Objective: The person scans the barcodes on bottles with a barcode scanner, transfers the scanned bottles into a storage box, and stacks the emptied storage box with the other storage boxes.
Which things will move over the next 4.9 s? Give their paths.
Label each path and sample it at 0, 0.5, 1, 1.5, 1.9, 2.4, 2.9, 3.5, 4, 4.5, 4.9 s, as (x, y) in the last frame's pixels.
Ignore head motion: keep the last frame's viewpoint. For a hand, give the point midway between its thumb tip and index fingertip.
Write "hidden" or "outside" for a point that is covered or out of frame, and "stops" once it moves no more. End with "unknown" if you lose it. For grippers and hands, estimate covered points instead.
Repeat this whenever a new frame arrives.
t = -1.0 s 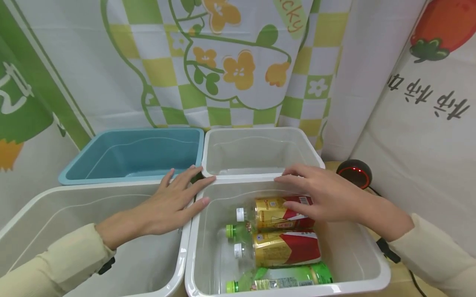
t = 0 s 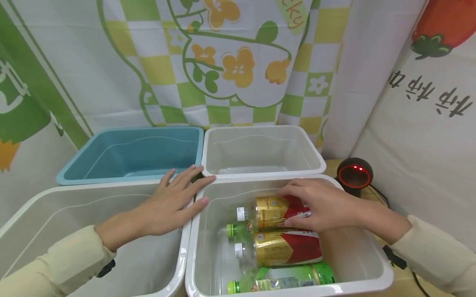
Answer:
gold and red label bottle with white cap: (279, 212) (279, 212) (282, 215) (284, 215) (289, 216) (288, 212) (305, 193) (341, 173) (366, 164) (372, 167) (374, 169)
right hand: (272, 207) (272, 209) (275, 214) (274, 212) (280, 213) (280, 209) (295, 191) (334, 167) (362, 159) (366, 166) (367, 166)

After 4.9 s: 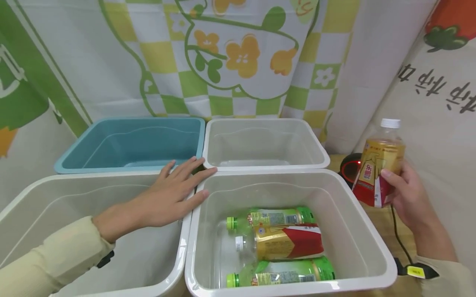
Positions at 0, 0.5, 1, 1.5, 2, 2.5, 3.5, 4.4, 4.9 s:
gold and red label bottle with white cap: (379, 166) (382, 167) (384, 170) (387, 171) (388, 172) (384, 171) stops

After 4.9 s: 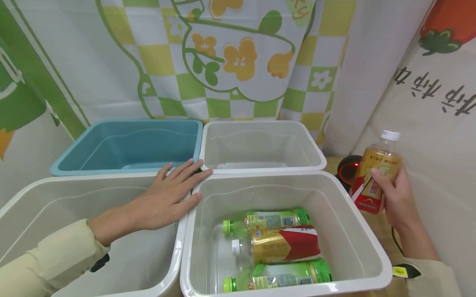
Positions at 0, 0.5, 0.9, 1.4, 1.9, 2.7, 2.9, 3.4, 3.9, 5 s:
gold and red label bottle with white cap: (377, 174) (380, 173) (380, 173) (377, 173) (378, 174) (369, 168) (367, 165) (358, 148) (337, 142) (288, 127)
right hand: (367, 163) (368, 162) (367, 162) (365, 162) (367, 161) (365, 157) (364, 155) (351, 136) (329, 127) (275, 119)

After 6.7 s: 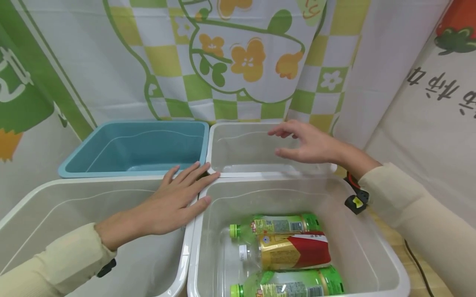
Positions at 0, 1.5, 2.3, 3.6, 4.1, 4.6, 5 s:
gold and red label bottle with white cap: (289, 252) (289, 252) (289, 252) (288, 249) (286, 247) (288, 247) (292, 239)
right hand: (266, 143) (258, 189) (250, 234) (259, 249) (255, 246) (257, 247) (259, 237)

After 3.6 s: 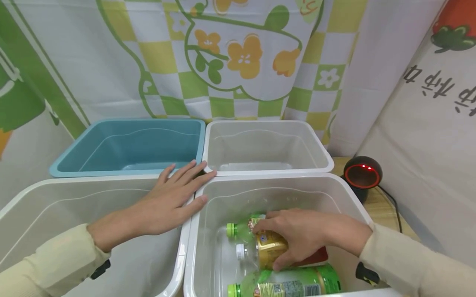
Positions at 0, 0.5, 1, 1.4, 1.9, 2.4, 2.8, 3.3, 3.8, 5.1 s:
gold and red label bottle with white cap: (286, 248) (283, 247) (286, 246) (290, 239) (300, 226) (324, 204) (352, 182) (375, 181) (384, 177) (393, 174)
right hand: (256, 248) (253, 245) (255, 246) (256, 236) (268, 220) (291, 196) (328, 168) (363, 159) (380, 158) (386, 156)

